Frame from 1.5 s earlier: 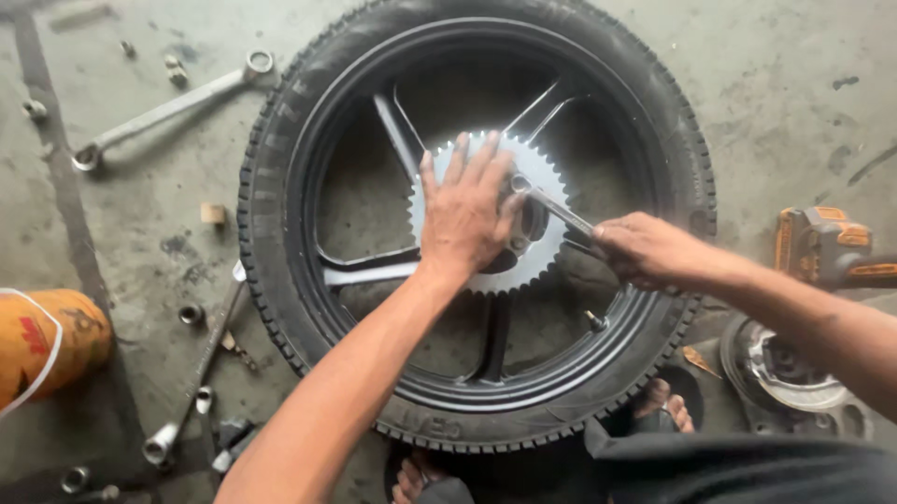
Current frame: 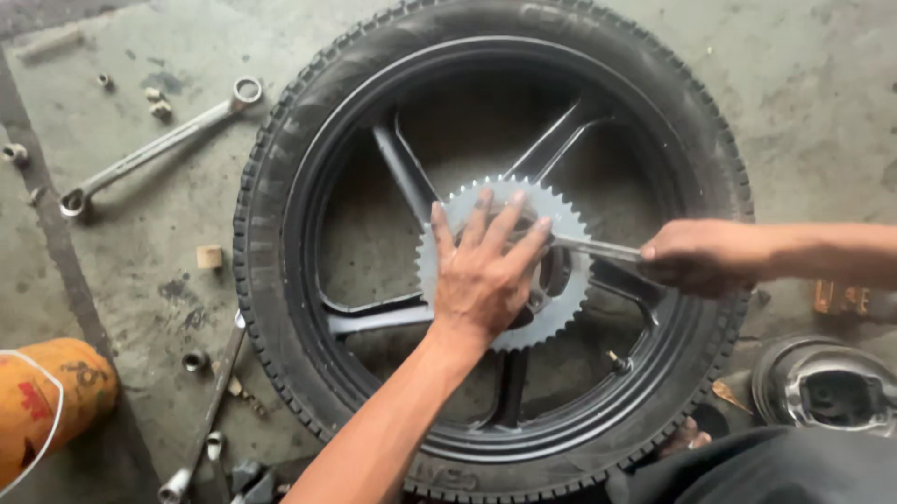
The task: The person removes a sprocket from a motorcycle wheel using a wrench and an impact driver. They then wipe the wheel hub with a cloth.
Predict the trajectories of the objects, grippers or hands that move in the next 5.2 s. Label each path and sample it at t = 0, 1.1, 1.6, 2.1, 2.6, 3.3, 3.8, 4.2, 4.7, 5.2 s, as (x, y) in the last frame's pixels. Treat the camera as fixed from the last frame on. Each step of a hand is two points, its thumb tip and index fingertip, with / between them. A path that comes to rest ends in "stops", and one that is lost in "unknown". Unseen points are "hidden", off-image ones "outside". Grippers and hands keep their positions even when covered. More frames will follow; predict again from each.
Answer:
steel ring wrench: (610, 251) (553, 319) (547, 271) (541, 300) (533, 324) (522, 320) (508, 333) (539, 322) (538, 319) (553, 283)
left hand: (532, 252)/(545, 217) (488, 292)/(431, 245) (482, 279)/(440, 258) (480, 276)/(438, 255) (478, 284)/(457, 267) (477, 269)/(417, 256) (481, 271)/(420, 256) (487, 285)/(466, 276) (491, 283)/(480, 295) (486, 280)/(456, 284)
right hand: (654, 244)/(670, 265) (580, 330)/(598, 359) (595, 273)/(601, 265) (587, 325)/(583, 337) (567, 350)/(568, 375) (556, 340)/(563, 368) (535, 363)/(537, 394) (576, 340)/(591, 370) (573, 339)/(589, 369) (598, 290)/(627, 320)

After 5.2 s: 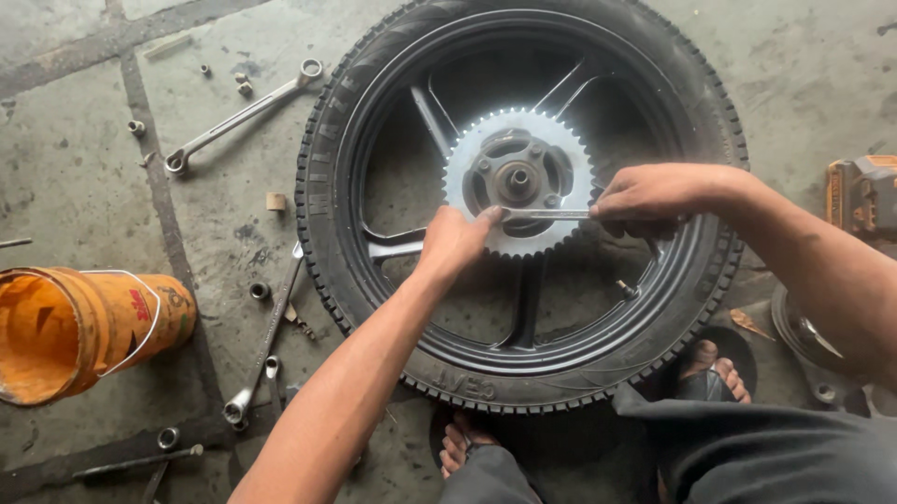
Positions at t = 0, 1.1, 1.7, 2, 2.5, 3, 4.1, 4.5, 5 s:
steel ring wrench: (555, 214) (544, 233) (537, 153) (518, 130) (535, 146) (518, 107) (529, 119) (513, 115) (548, 111)
left hand: (496, 212)/(473, 226) (489, 213)/(446, 212) (485, 160)/(426, 153) (483, 156)/(459, 154) (484, 149)/(464, 145) (476, 151)/(453, 155) (481, 143)/(457, 150) (481, 148)/(454, 146) (525, 112)/(510, 91)
right hand: (594, 215)/(623, 243) (583, 250)/(591, 265) (570, 148)/(619, 166) (557, 108)/(571, 78) (582, 135)/(599, 129) (523, 38)/(546, 36) (559, 68)/(599, 83) (532, 60)/(568, 71) (559, 76)/(582, 96)

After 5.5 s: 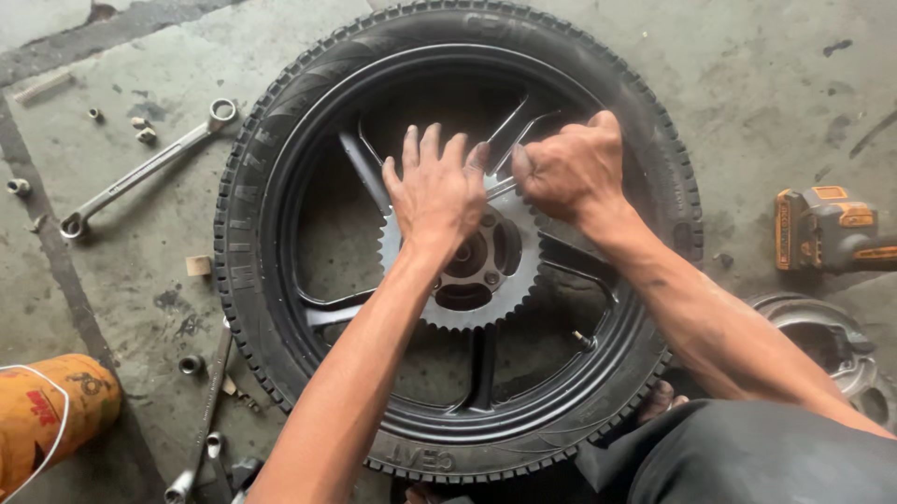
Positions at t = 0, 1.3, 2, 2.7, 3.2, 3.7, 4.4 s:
steel ring wrench: (503, 188) (622, 166) (563, 237) hidden hidden hidden hidden
orange cordless impact driver: (838, 231) (838, 231) (896, 234) (756, 365) (568, 295) (540, 309) (589, 255)
left hand: (482, 151)/(462, 136) (454, 253)/(418, 191) (455, 260)/(412, 192) (471, 359)/(386, 307) (486, 346)/(412, 287) (485, 345)/(422, 285) (483, 345)/(426, 283)
right hand: (517, 148)/(539, 178) (672, 156)/(686, 166) outside (715, 368)/(681, 305) (574, 325)/(540, 283) (551, 338)/(522, 293) (611, 270)/(590, 217)

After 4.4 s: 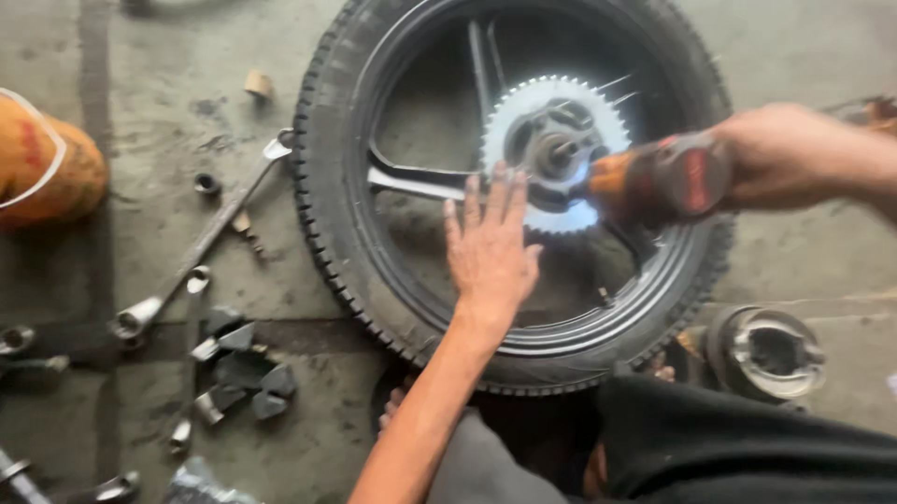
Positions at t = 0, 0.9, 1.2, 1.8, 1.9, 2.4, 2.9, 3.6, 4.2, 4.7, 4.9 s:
orange cordless impact driver: (673, 179) (726, 107) (727, 93) (684, 83) (681, 94) (724, 37) (645, 72) (617, 73) (623, 125) (597, 129) (625, 133)
left hand: (536, 246)/(514, 167) (543, 247)/(522, 169) (545, 245)/(524, 165) (542, 240)/(520, 169) (541, 242)/(518, 172) (543, 240)/(520, 173) (542, 239)/(523, 171) (539, 236)/(523, 170) (533, 228)/(518, 168) (520, 229)/(497, 156) (521, 229)/(501, 156)
right hand: (687, 195)/(673, 155) (726, 154)/(692, 112) (720, 149)/(675, 101) (727, 118)/(707, 101) (719, 123)/(720, 107) (721, 104)/(678, 73) (621, 111)/(576, 85) (587, 119)/(564, 100) (638, 142)/(591, 118) (618, 112)/(606, 88) (620, 150)/(610, 127)

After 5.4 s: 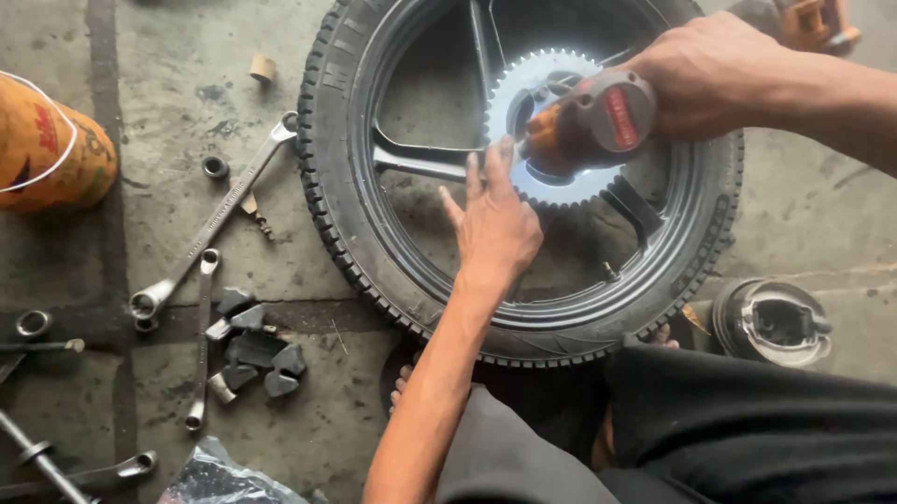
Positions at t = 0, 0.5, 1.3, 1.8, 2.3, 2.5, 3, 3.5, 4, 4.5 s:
orange cordless impact driver: (610, 115) (798, 166) (758, 195) stops
dirty dark cloth: hidden hidden hidden hidden hidden outside outside (560, 208) (673, 197) (684, 218)
short metal spacer: (214, 167) (214, 167) (214, 167) (205, 191) (487, 241) (552, 257) (575, 263) (654, 225) (667, 239) (638, 244)
metal spacer sleeve: hidden hidden hidden hidden (592, 285) (585, 280) (569, 269) (603, 243) hidden hidden
left hand: (524, 210)/(499, 137) (541, 187)/(505, 125) (538, 128)/(540, 118) (209, 205)/(195, 178) (465, 264)/(472, 250) (538, 257)/(541, 243) outside/(233, 502) (425, 279)/(380, 242) (579, 265)/(567, 247) (608, 282)/(595, 238)
right hand: (641, 123)/(603, 87) (680, 153)/(679, 124) (709, 245)/(730, 220) (748, 281)/(786, 266) (585, 305)/(592, 246) (532, 276)/(526, 232) (564, 271)/(561, 239) (618, 251)/(614, 217) (621, 266)/(625, 226) (635, 250)/(624, 204)

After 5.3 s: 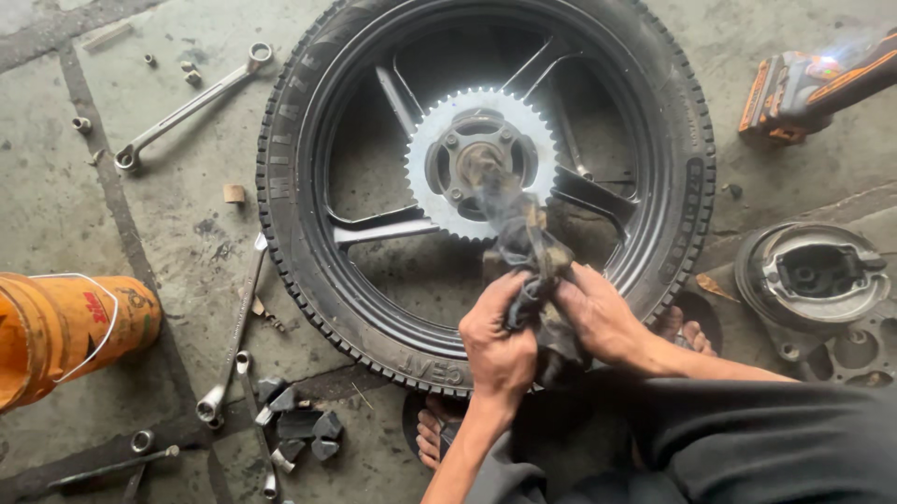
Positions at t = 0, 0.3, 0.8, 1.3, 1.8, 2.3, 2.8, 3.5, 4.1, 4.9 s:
dirty dark cloth: (530, 266) (548, 263) (550, 267) (565, 253) (570, 290) (568, 239) (571, 273) (535, 241) (554, 297) (623, 237)
short metal spacer: hidden hidden hidden hidden hidden (550, 259) (506, 269) hidden hidden hidden
left hand: (523, 311)/(526, 273) (538, 305)/(540, 276) (531, 299)/(536, 282) (535, 280)/(536, 267) (519, 287)/(525, 274) (542, 284)/(524, 253) (518, 282)/(512, 256) (553, 286)/(538, 287) (566, 313)/(547, 320) (468, 275)/(504, 276)
right hand: (551, 280)/(532, 259) (566, 287)/(549, 265) (564, 266)/(563, 250) (545, 302)/(569, 272) (554, 273)/(539, 265) (566, 273)/(552, 235) (592, 263)/(562, 257) (560, 284)/(561, 276) (560, 293)/(544, 295) (662, 220)/(643, 210)

